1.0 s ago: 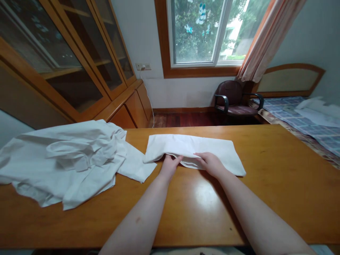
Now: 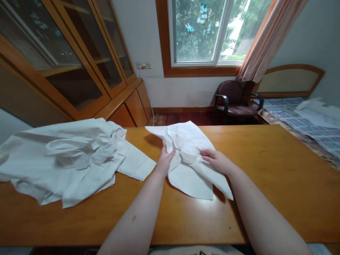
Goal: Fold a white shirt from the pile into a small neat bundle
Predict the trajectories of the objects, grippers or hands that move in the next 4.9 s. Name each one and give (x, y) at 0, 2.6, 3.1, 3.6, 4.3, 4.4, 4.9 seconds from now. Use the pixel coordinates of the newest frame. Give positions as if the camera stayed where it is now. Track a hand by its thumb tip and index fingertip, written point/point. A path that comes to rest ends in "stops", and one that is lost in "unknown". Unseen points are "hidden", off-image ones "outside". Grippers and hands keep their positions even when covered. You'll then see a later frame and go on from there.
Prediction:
white shirt: (189, 157) (197, 159) (165, 152) (74, 149) (98, 140) (98, 141) (87, 147)
left hand: (175, 151)/(170, 143) (175, 150)/(171, 141) (159, 149)/(155, 140) (40, 116)/(45, 102) (115, 148)/(106, 140) (112, 150)/(104, 143) (109, 157)/(97, 150)
right hand: (203, 156)/(200, 152) (213, 149)/(220, 137) (207, 146)/(204, 147) (206, 147)/(203, 148) (207, 146)/(204, 148) (208, 146)/(204, 148) (205, 147)/(203, 149)

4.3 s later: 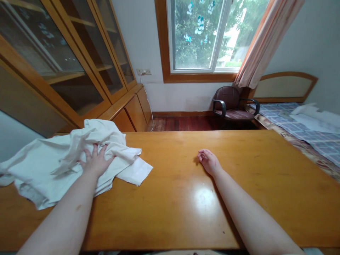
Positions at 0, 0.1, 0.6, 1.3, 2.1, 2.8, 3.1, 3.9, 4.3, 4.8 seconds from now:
white shirt: (98, 145) (99, 146) (89, 151) stops
left hand: (114, 153)/(106, 145) (111, 154)/(104, 147) (108, 161)/(97, 155) (168, 158)/(171, 158) (174, 151)/(172, 145) (177, 153)/(169, 140) stops
right hand: (204, 151)/(201, 152) (204, 151)/(201, 152) (201, 152)/(200, 154) (204, 153)/(208, 159) (195, 151)/(200, 140) (193, 153)/(200, 141) (192, 153)/(200, 142) unknown

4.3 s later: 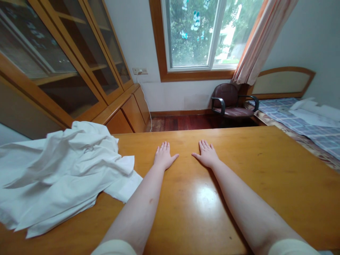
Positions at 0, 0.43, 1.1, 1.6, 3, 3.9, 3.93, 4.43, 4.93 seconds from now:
white shirt: (80, 157) (80, 157) (80, 157) (80, 157) (107, 163) (111, 161) (111, 161) (140, 159) (160, 170)

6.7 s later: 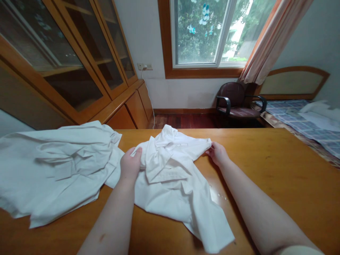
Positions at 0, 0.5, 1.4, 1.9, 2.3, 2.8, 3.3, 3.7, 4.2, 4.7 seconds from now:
white shirt: (174, 177) (174, 176) (186, 173) (183, 173) (186, 172) (189, 169) (196, 167) (188, 169) (198, 167) (191, 171)
left hand: (141, 148)/(139, 149) (135, 147)/(136, 148) (176, 181)/(181, 164) (165, 161)/(170, 158) (162, 160)/(162, 160) (156, 155)/(160, 156) (145, 157)/(139, 164) (161, 161)/(159, 149) (152, 156)/(145, 148) (164, 161)/(162, 150)
right hand: (209, 143)/(208, 145) (209, 140)/(207, 145) (200, 150)/(199, 135) (189, 162)/(188, 161) (200, 152)/(199, 153) (213, 142)/(208, 143) (220, 136)/(218, 145) (198, 154)/(199, 151) (222, 137)/(222, 139) (207, 150)/(200, 142)

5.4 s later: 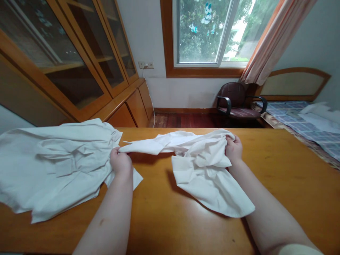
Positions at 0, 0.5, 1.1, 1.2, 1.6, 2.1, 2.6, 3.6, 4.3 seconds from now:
white shirt: (201, 163) (197, 160) (190, 169) (190, 169) (187, 167) (181, 177) (184, 187) (181, 180) (182, 181)
right hand: (227, 137)/(228, 136) (236, 138)/(238, 133) (199, 151)/(198, 152) (203, 147)/(202, 148) (227, 138)/(224, 138) (213, 143)/(213, 132) (194, 156)/(201, 157) unknown

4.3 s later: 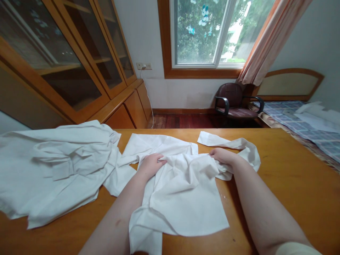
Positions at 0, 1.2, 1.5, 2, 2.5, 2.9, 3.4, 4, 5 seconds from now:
left hand: (165, 161)/(165, 162) (167, 165)/(167, 163) (166, 164)/(168, 162) (166, 160)/(168, 161) (165, 162)/(166, 153) (163, 159)/(162, 151) (164, 163)/(165, 154) (163, 162)/(162, 151) (166, 167)/(162, 151)
right hand: (207, 158)/(209, 159) (207, 143)/(212, 136) (207, 148)/(206, 147) (215, 144)/(220, 141) (209, 149)/(210, 150) (209, 157)/(215, 157) (208, 150)/(213, 137) (203, 159)/(211, 157) (204, 158)/(213, 148)

